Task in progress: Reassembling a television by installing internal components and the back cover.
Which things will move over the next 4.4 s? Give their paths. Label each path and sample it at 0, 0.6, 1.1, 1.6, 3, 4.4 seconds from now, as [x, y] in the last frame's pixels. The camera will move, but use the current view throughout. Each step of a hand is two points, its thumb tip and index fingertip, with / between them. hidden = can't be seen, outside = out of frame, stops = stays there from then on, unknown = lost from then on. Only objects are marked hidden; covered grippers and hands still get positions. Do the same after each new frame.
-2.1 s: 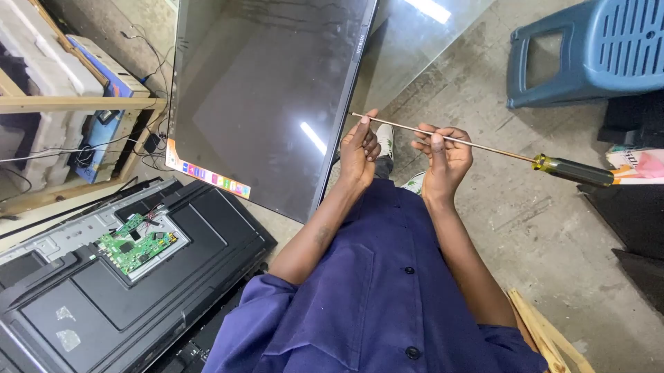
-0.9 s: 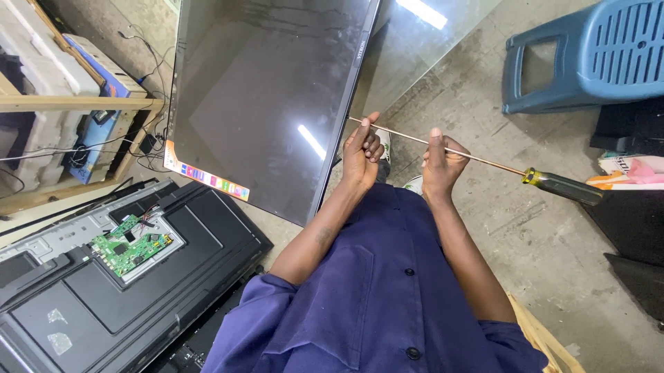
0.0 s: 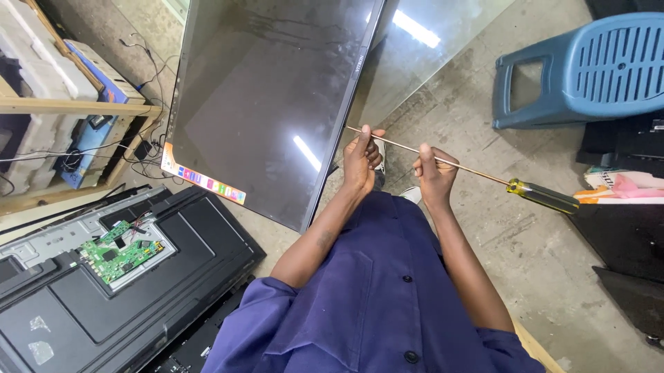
long screwdriver with black and yellow handle: [477, 173] [452, 191] [460, 182] [459, 175] [451, 170] [454, 185]
left hand: [367, 128]/[382, 132] [361, 129]/[380, 137] [345, 129]/[357, 120] [342, 125]/[347, 129] [339, 124]/[343, 139] [337, 123]/[341, 132]
right hand: [422, 144]/[413, 166] [490, 228]/[494, 183] [516, 218]/[531, 205] [513, 204]/[518, 193] [501, 200]/[502, 185] [500, 196]/[478, 200]

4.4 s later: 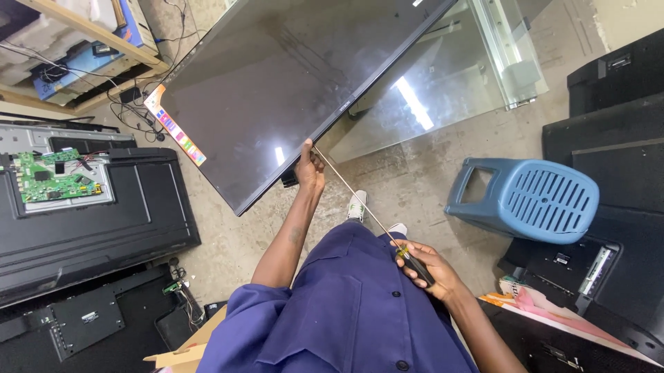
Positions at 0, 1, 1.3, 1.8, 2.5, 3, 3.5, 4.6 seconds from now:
long screwdriver with black and yellow handle: [380, 225] [357, 122] [335, 133] [458, 104] [449, 122] [469, 154] [472, 148] [475, 144]
left hand: [312, 141]/[313, 149] [330, 161]/[392, 148] [329, 155]/[394, 142] [389, 173]/[398, 174] [410, 118]/[416, 117] [384, 88]/[387, 91] [389, 81]/[390, 89] [394, 81]/[397, 84]
right hand: [408, 246]/[393, 244] [389, 199]/[385, 196] [386, 190]/[382, 192] [392, 176]/[393, 177] [464, 182]/[464, 159] [519, 196]/[500, 175] [526, 183]/[508, 166] [530, 178]/[506, 163]

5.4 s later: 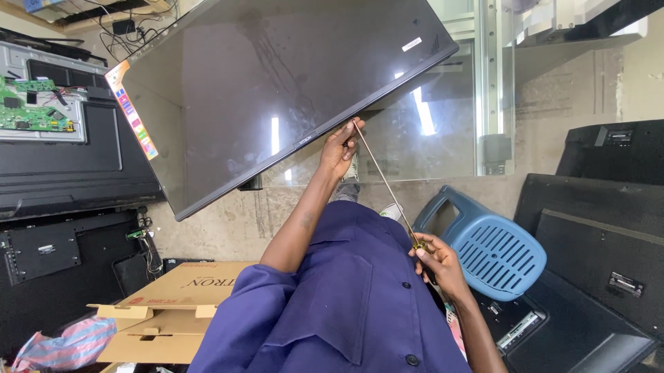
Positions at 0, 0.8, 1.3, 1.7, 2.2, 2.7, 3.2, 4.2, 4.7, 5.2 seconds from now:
long screwdriver with black and yellow handle: [399, 210] [406, 210] [407, 208] [406, 203] [408, 197] [410, 195] [407, 200] [407, 195] [406, 197] [406, 201]
left hand: [351, 125]/[357, 118] [343, 117]/[354, 118] [344, 114]/[343, 128] [344, 111]/[344, 121] [345, 110]/[343, 119] [346, 111]/[344, 118] stops
right hand: [418, 251]/[413, 234] [434, 239]/[419, 238] [435, 243]/[416, 245] [431, 244]/[423, 236] [436, 240]/[431, 234] [443, 235]/[435, 237] [438, 230]/[420, 243] [428, 240]/[434, 232] [436, 234]/[426, 248] [436, 236]/[415, 243]

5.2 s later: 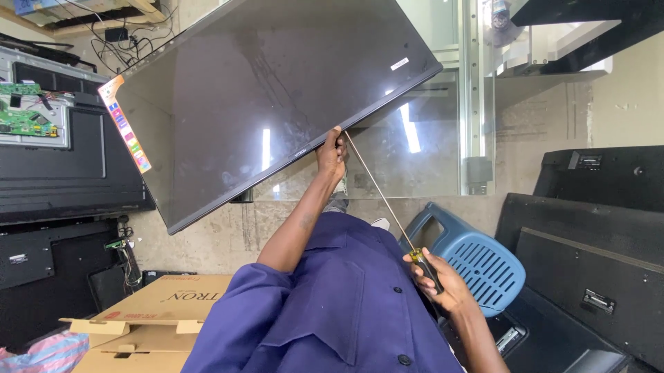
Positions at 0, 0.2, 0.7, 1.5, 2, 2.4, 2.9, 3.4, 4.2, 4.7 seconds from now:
long screwdriver with black and yellow handle: [395, 217] [395, 213] [395, 212] [397, 220] [419, 188] [423, 144] [398, 139] [491, 152] [421, 235] [420, 220]
handful of small black screws: hidden hidden hidden hidden [355, 172] [388, 204] [392, 212] [385, 189] [375, 158] hidden
left hand: [340, 128]/[340, 132] [340, 128]/[340, 132] [339, 127]/[339, 133] [340, 125]/[340, 138] [341, 147]/[371, 145] [364, 165]/[423, 168] [383, 177]/[430, 179] [427, 220]/[431, 222] [381, 133]/[384, 135] [386, 107]/[389, 112]
right hand: [424, 251]/[404, 258] [414, 259]/[421, 244] [414, 256]/[420, 240] [423, 252]/[406, 244] [426, 261]/[420, 239] [409, 213]/[406, 211] [412, 207]/[408, 205] [430, 227]/[431, 221] [438, 302]/[438, 273] [440, 278]/[427, 255]

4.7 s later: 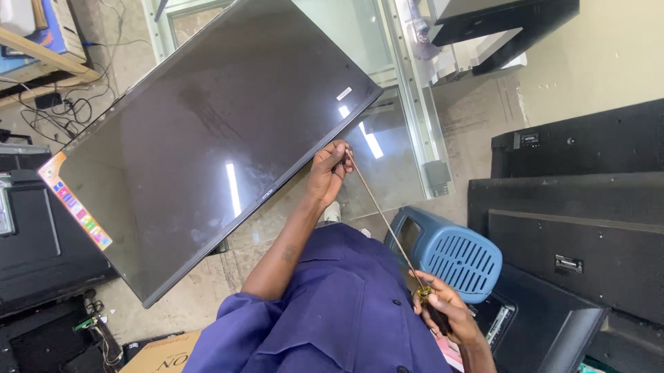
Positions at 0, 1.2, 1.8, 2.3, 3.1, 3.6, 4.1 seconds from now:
long screwdriver with black and yellow handle: [397, 241] [439, 174] [452, 160] [450, 162] [450, 172] [443, 173] [441, 172]
left hand: [343, 147]/[347, 150] [377, 111]/[381, 109] [375, 102]/[378, 107] [370, 99]/[374, 104] [371, 99]/[375, 107] [372, 99]/[378, 109] [372, 100]/[373, 106]
right hand: [428, 294]/[411, 273] [471, 210]/[466, 199] [488, 195]/[489, 180] [489, 196]/[488, 183] [486, 195]/[473, 206] [479, 197]/[465, 203] [469, 210]/[472, 204]

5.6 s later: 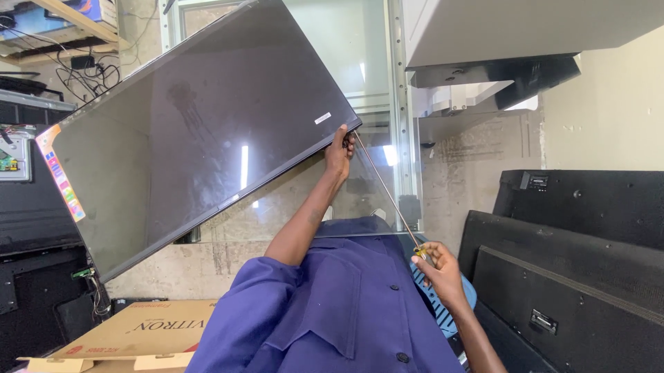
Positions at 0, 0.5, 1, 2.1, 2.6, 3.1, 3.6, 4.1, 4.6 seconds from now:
long screwdriver with black and yellow handle: [398, 210] [399, 205] [400, 215] [403, 215] [398, 210] [406, 202] [395, 189] [369, 209] [369, 208]
left hand: [345, 126]/[348, 135] [344, 127]/[349, 134] [346, 127]/[350, 134] [345, 127]/[349, 132] [346, 127]/[348, 135] [339, 144]/[351, 150] [315, 274]/[298, 293] [276, 297]/[275, 300] [239, 324]/[242, 315]
right hand: [414, 258]/[421, 249] [423, 251]/[422, 244] [426, 250]/[410, 252] [428, 250]/[418, 243] [419, 254]/[415, 239] [427, 251]/[426, 237] [407, 225]/[408, 215] [371, 241]/[375, 230] [366, 217]/[372, 197]

